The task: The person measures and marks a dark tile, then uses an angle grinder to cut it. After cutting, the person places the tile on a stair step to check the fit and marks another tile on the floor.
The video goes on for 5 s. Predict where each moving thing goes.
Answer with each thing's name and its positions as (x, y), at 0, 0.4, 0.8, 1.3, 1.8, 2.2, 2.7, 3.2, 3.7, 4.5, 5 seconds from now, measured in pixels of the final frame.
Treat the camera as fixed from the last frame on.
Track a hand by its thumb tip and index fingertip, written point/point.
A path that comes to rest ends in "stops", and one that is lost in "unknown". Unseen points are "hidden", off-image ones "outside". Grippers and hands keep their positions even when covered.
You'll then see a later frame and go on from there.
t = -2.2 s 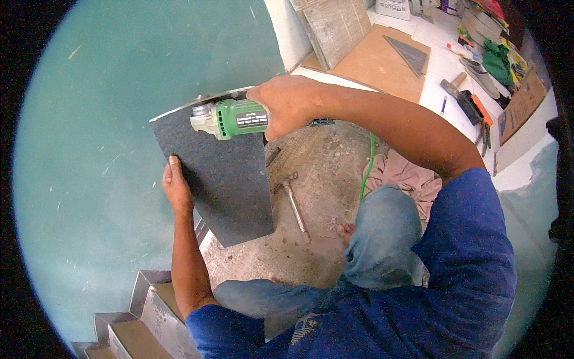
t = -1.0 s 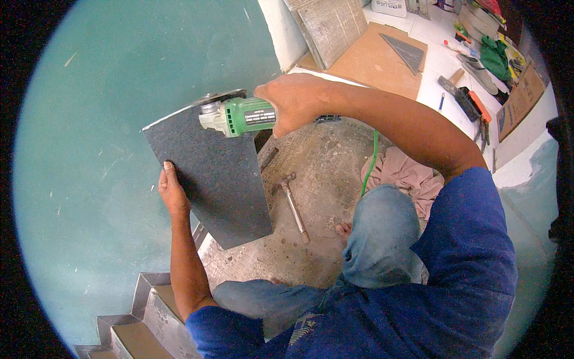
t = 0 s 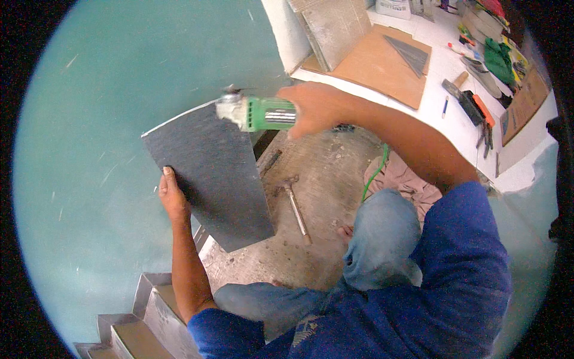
dark gray rectangular tile: (215, 175) (211, 177) (201, 191) (200, 192) (199, 192) (199, 194) (198, 195) (200, 195) (200, 185) stops
green angle grinder: (276, 114) (286, 127) (228, 138) (219, 142) (212, 142) (208, 141) (202, 138) (201, 131) (268, 109) (232, 117) (229, 126)
left hand: (166, 168)/(179, 170) (163, 176)/(174, 179) (153, 185)/(164, 183) (152, 186)/(164, 185) (154, 185)/(165, 185) (153, 186)/(162, 182) (152, 189)/(163, 188) (153, 189)/(164, 189) (153, 191)/(164, 189) (153, 187)/(165, 184) (153, 187)/(163, 182)
right hand: (295, 134)/(284, 108) (280, 150)/(285, 127) (224, 158)/(237, 135) (213, 161)/(229, 142) (207, 160)/(223, 143) (200, 160)/(216, 139) (195, 158)/(212, 140) (195, 152)/(211, 131) (252, 126)/(263, 116) (258, 131)/(248, 106) (258, 134)/(246, 113)

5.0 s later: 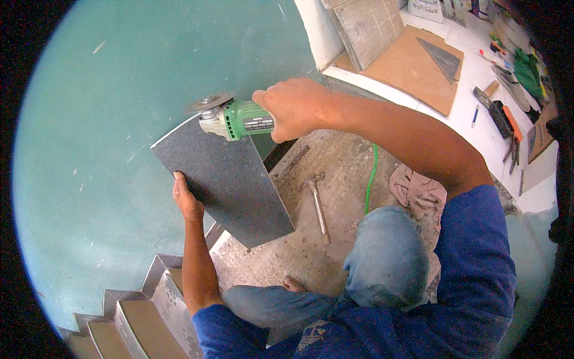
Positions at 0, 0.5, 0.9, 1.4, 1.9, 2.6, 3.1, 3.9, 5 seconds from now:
green angle grinder: (255, 118) (259, 118) (262, 117) (252, 126) (239, 133) (234, 137) (230, 127) (254, 121) (255, 119)
right hand: (284, 129)/(273, 107) (286, 130)/(276, 108) (287, 131)/(278, 110) (264, 148)/(269, 123) (241, 156)/(253, 133) (227, 157)/(245, 137) (231, 150)/(246, 126) (276, 135)/(269, 113) (280, 136)/(272, 114)

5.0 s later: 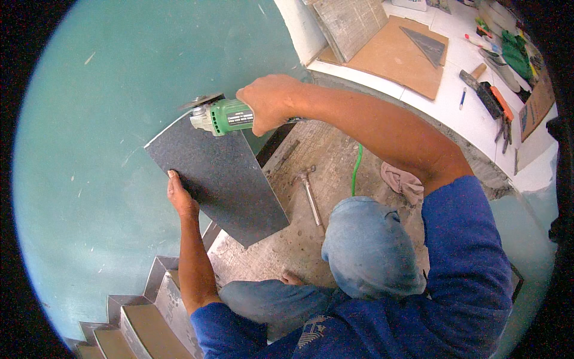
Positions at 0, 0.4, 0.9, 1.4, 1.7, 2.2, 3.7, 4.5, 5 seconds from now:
dark gray rectangular tile: (219, 174) (219, 173) (218, 172) (221, 172) (221, 174) (217, 175) (206, 188) stops
green angle grinder: (240, 114) (242, 114) (279, 91) (299, 92) (308, 88) (315, 95) (256, 137) (260, 142) (261, 140)
left hand: (170, 171)/(182, 168) (171, 170)/(183, 169) (172, 171)/(185, 171) (175, 168)/(187, 167) (174, 167)/(188, 169) (167, 174)/(182, 174) (158, 197)/(172, 193) stops
right hand: (265, 128)/(256, 109) (264, 131)/(257, 108) (284, 115)/(285, 87) (298, 114)/(297, 86) (308, 113)/(306, 84) (313, 117)/(314, 91) (275, 115)/(236, 137) (277, 119)/(237, 142) (277, 119)/(240, 141)

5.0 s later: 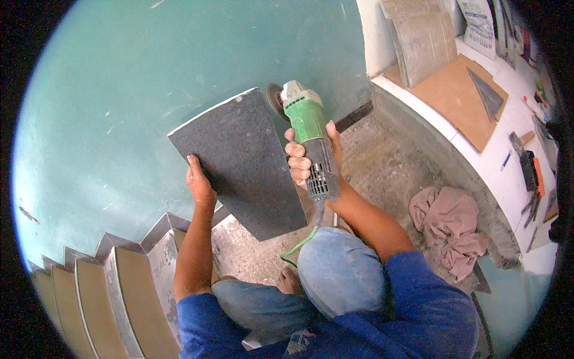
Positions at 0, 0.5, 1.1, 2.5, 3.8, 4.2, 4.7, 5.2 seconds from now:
dark gray rectangular tile: (240, 163) (231, 166) (232, 158) stops
green angle grinder: (312, 138) (338, 130) (353, 126) (368, 114) (368, 158) (368, 164) (365, 163) (398, 172)
left hand: (189, 156)/(204, 155) (179, 167)/(196, 164) (187, 159)/(203, 158) (238, 248)/(224, 245) (364, 198)/(368, 178) (367, 196)/(360, 179) (371, 188)/(364, 185) (331, 251)/(325, 247)
right hand: (334, 122)/(291, 132) (359, 117)/(317, 123) (373, 117)/(335, 121) (372, 105)/(353, 110) (369, 146)/(362, 153) (369, 154)/(364, 162) (366, 161)/(359, 168) (391, 186)/(405, 169)

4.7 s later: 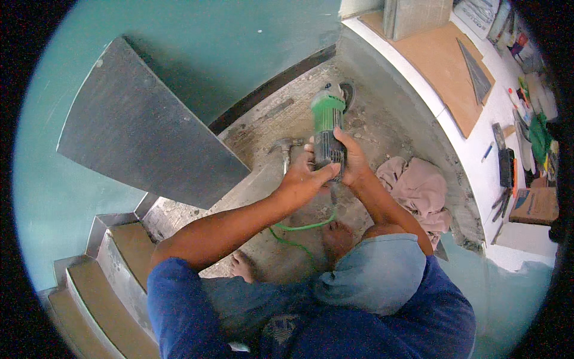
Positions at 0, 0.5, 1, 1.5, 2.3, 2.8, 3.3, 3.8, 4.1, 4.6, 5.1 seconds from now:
green angle grinder: (329, 130) (360, 132) (368, 137) (371, 131) stops
left hand: (337, 167)/(325, 156) (286, 234)/(277, 225) (182, 226)/(173, 224) (153, 209)/(148, 213) (152, 209)/(149, 211) (148, 209)/(139, 217) (169, 219)/(157, 221) (166, 217)/(156, 220) (181, 240)/(170, 239) stops
right hand: (331, 129)/(320, 135) (351, 148)/(369, 129) (359, 151)/(379, 133) (364, 146)/(376, 130) (363, 145)/(378, 131) (360, 146)/(379, 132) (363, 145)/(380, 130) (362, 145)/(378, 131) (366, 145)/(378, 133) (367, 144)/(380, 131) (367, 144)/(383, 131)

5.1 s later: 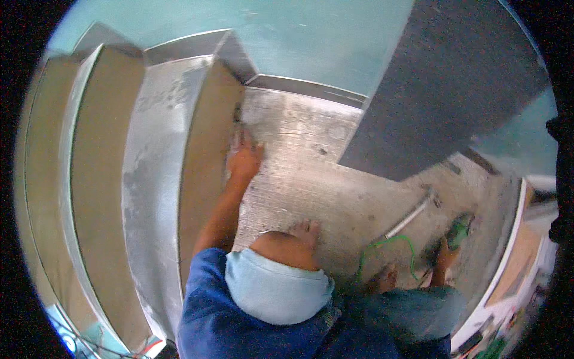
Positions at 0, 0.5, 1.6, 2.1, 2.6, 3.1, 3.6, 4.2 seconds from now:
metal claw hammer: (412, 215) (412, 215) (288, 167) (268, 152) (265, 156) (264, 157) (333, 183) (338, 189)
left hand: (262, 144)/(245, 128) (267, 184)/(262, 180) (159, 127)/(164, 138) stops
right hand: (445, 240)/(458, 243) (422, 229)/(430, 225) (282, 170)/(284, 174) (254, 143)/(260, 148) (253, 146)/(260, 148) (256, 155)/(265, 153) (327, 191)/(333, 175) (297, 209)/(296, 204)

